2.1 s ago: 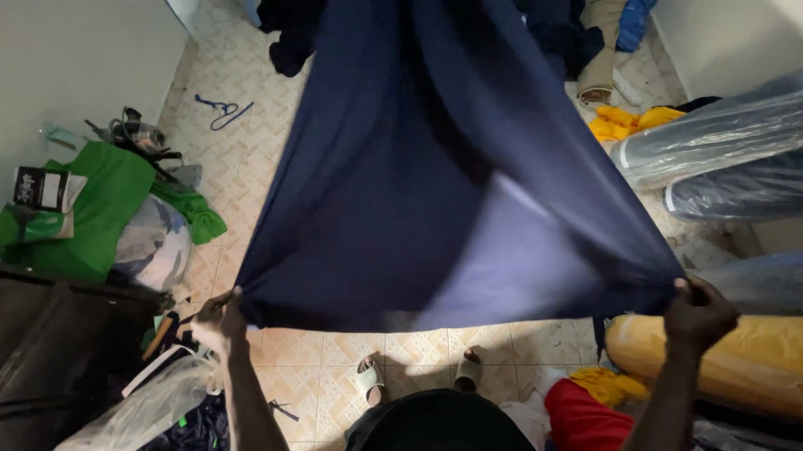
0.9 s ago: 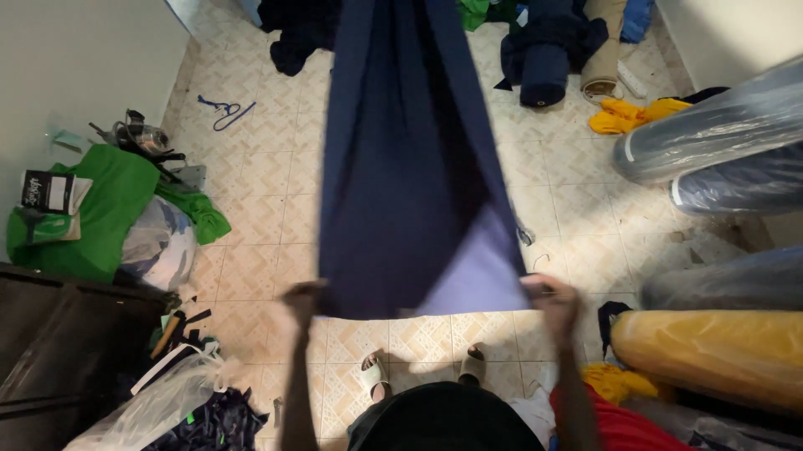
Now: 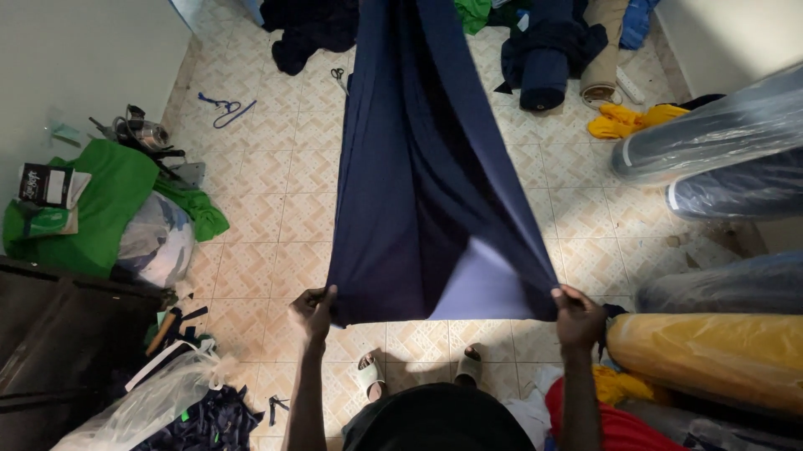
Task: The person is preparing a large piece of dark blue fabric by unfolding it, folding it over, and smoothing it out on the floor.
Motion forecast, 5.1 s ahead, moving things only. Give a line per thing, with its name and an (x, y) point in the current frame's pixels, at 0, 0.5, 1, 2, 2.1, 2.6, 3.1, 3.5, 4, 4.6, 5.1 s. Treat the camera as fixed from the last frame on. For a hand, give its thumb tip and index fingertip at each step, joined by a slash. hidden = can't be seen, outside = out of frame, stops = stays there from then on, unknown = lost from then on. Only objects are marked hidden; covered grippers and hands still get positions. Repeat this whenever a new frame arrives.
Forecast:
large dark blue fabric sheet: (424, 169) (427, 170) (421, 159) (414, 146) (415, 136) (415, 148) (412, 161) (411, 158) (411, 156) stops
left hand: (335, 285)/(327, 288) (324, 289)/(318, 292) (395, 300)/(384, 299) (298, 292)/(292, 296) (290, 289)/(286, 295) (397, 287)/(387, 283) (421, 265)/(410, 262) (426, 276)/(421, 273) (423, 271)/(421, 267) (433, 265)/(428, 260) (420, 258)/(416, 257)
right hand: (549, 289)/(558, 286) (580, 288)/(589, 285) (461, 300)/(465, 297) (600, 288)/(608, 287) (597, 285)/(606, 282) (457, 290)/(461, 285) (438, 282)/(443, 277) (428, 283)/(430, 277) (423, 282)/(426, 276) (428, 277)/(429, 277) (438, 273)/(438, 269)

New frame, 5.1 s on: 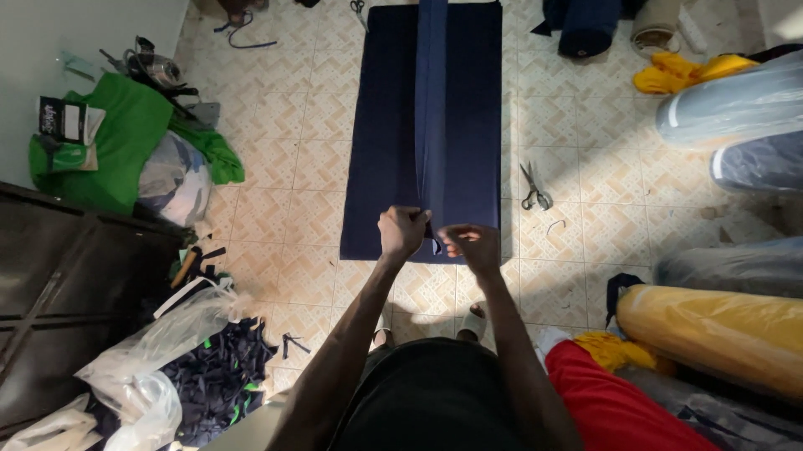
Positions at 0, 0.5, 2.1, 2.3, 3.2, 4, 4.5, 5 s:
large dark blue fabric sheet: (430, 100) (427, 103) (297, 77) (370, 141) (421, 209) (415, 209) (420, 216) (420, 219)
left hand: (426, 215)/(423, 214) (428, 220)/(421, 231) (80, 149)/(95, 148) (241, 205)/(231, 212) (344, 229)/(339, 238) (343, 240)/(337, 244) (341, 244)/(337, 247) (342, 247)/(328, 247)
right hand: (442, 233)/(443, 228) (459, 232)/(462, 228) (473, 186)/(488, 182) (497, 184)/(503, 185) (498, 230)/(503, 225) (490, 248)/(493, 254) stops

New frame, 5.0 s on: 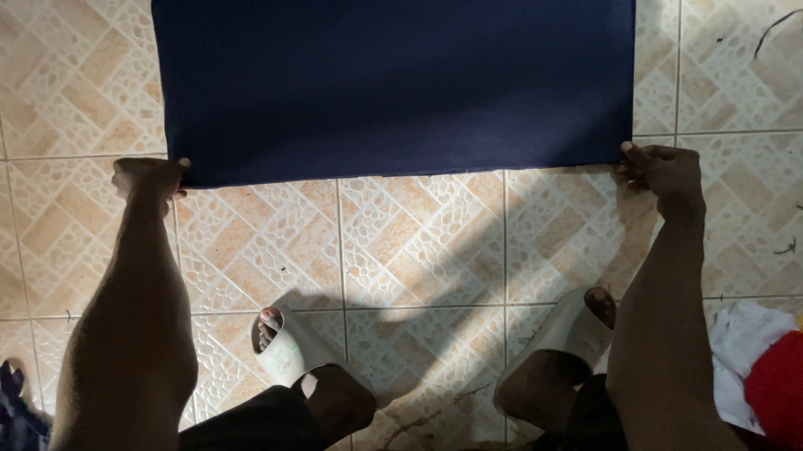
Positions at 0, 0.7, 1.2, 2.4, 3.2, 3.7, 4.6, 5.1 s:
large dark blue fabric sheet: (395, 80) (394, 85) (361, 58) (343, 14) stops
left hand: (189, 164)/(148, 168) (210, 99)/(200, 90) (591, 101)/(600, 67) (646, 101)/(633, 48) (657, 116)/(620, 72) (657, 111)/(614, 80) outside outside
right hand: (622, 141)/(624, 162) (631, 153)/(629, 164) (626, 148)/(624, 165) (697, 21)/outside (711, 11)/(729, 4) outside outside outside

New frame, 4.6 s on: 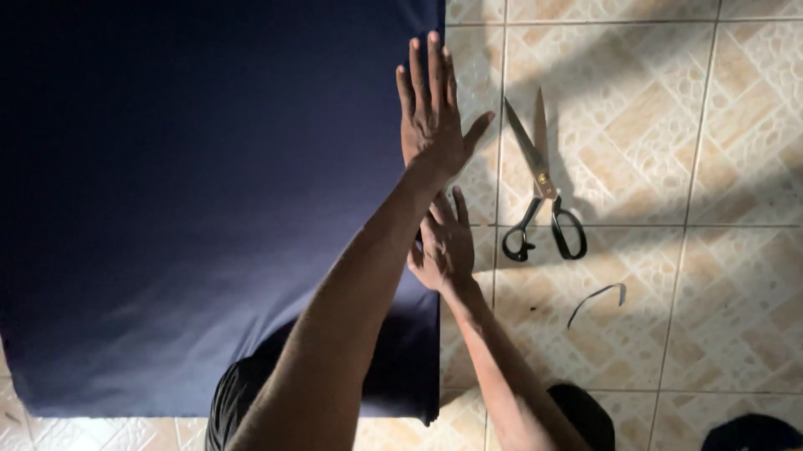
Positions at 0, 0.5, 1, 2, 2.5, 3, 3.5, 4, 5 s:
left hand: (495, 113)/(446, 48) (416, 91)/(416, 47) (477, 123)/(447, 59) (436, 255)/(390, 217) (448, 363)/(414, 325) (413, 440)/(402, 402) (288, 411)/(285, 389) (232, 385)/(212, 369) (222, 394)/(200, 373)
right hand: (409, 235)/(409, 198) (397, 42)/(393, 11) outside (453, 310)/(454, 279) (459, 313)/(456, 288) (468, 288)/(465, 268) (245, 397)/(219, 392) (300, 355)/(304, 347) (231, 383)/(246, 358)

